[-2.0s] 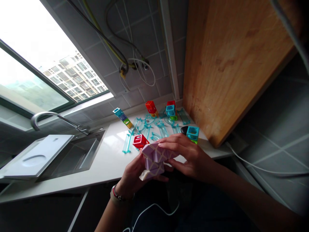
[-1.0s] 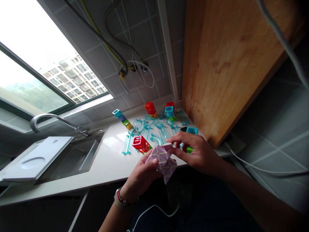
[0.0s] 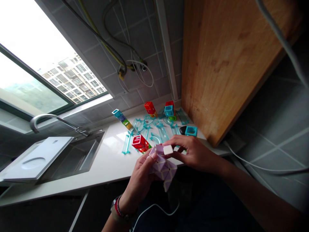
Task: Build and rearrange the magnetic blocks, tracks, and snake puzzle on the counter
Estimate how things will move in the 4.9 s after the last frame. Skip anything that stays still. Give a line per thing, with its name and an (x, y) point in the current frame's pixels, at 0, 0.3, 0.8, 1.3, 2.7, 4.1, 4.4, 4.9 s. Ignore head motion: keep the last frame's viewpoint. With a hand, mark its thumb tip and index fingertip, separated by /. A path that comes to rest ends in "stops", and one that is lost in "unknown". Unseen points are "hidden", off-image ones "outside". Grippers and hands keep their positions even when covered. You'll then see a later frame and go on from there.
pink snake puzzle: (164, 165) (163, 164) (163, 162) (161, 165) (157, 164) (160, 164) (160, 166) (161, 161)
left hand: (156, 154)/(162, 148) (157, 156)/(162, 150) (162, 154)/(163, 156) (155, 151)/(159, 156) (161, 178)/(157, 161) (158, 162)/(157, 157) (155, 161)/(156, 159) (158, 155)/(157, 154)
right hand: (168, 155)/(162, 148) (167, 155)/(165, 152) (166, 156)/(166, 153) (170, 160)/(158, 158) (172, 170)/(163, 163) (173, 157)/(164, 158) (171, 163)/(164, 157) (169, 153)/(168, 152)

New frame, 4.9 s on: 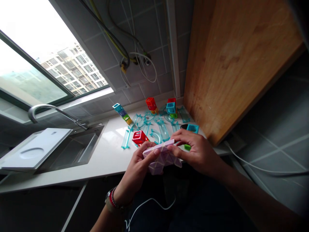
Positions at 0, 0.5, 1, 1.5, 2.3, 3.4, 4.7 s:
pink snake puzzle: (162, 157) (155, 157) (160, 158) (162, 161) (152, 152) (159, 156) (89, 136)
left hand: (159, 150)/(158, 150) (156, 148)/(156, 149) (154, 147)/(161, 143) (153, 170)/(151, 149) (152, 160)/(150, 150) (154, 149)/(161, 147) (86, 132)/(94, 126)
right hand: (170, 149)/(169, 148) (170, 153)/(162, 146) (171, 149)/(166, 138) (170, 164)/(162, 149) (166, 165)/(163, 158) (172, 144)/(167, 139) (157, 164)/(150, 156)

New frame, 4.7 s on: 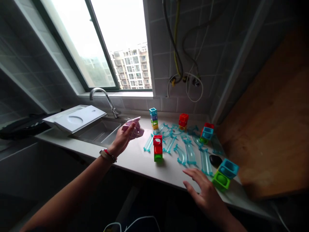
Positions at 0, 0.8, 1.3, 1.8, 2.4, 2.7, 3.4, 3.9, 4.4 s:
pink snake puzzle: (134, 128) (137, 120) (143, 121) (141, 122) (141, 121) stops
left hand: (135, 125)/(138, 121) (139, 117)/(136, 114) (143, 119)/(142, 117) (139, 121)/(139, 119) (139, 121)/(138, 117) (140, 123)/(140, 118) (145, 129)/(147, 122) (141, 123)/(140, 123) (143, 122)/(142, 121)
right hand: (184, 184)/(179, 172) (162, 167)/(160, 165) (163, 167)/(160, 165) (163, 168)/(161, 165) (162, 168)/(160, 165) (162, 168)/(160, 165) (163, 167)/(160, 164) (163, 165)/(161, 165) (165, 165)/(162, 166)

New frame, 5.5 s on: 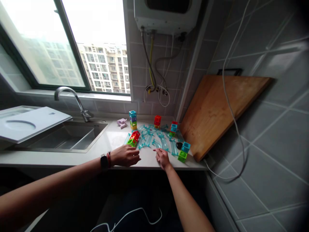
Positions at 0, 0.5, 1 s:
left hand: (139, 158)/(135, 159) (150, 154)/(153, 154) (162, 151)/(167, 147)
right hand: (155, 148)/(154, 151) (156, 148)/(155, 151) (163, 159)/(162, 159)

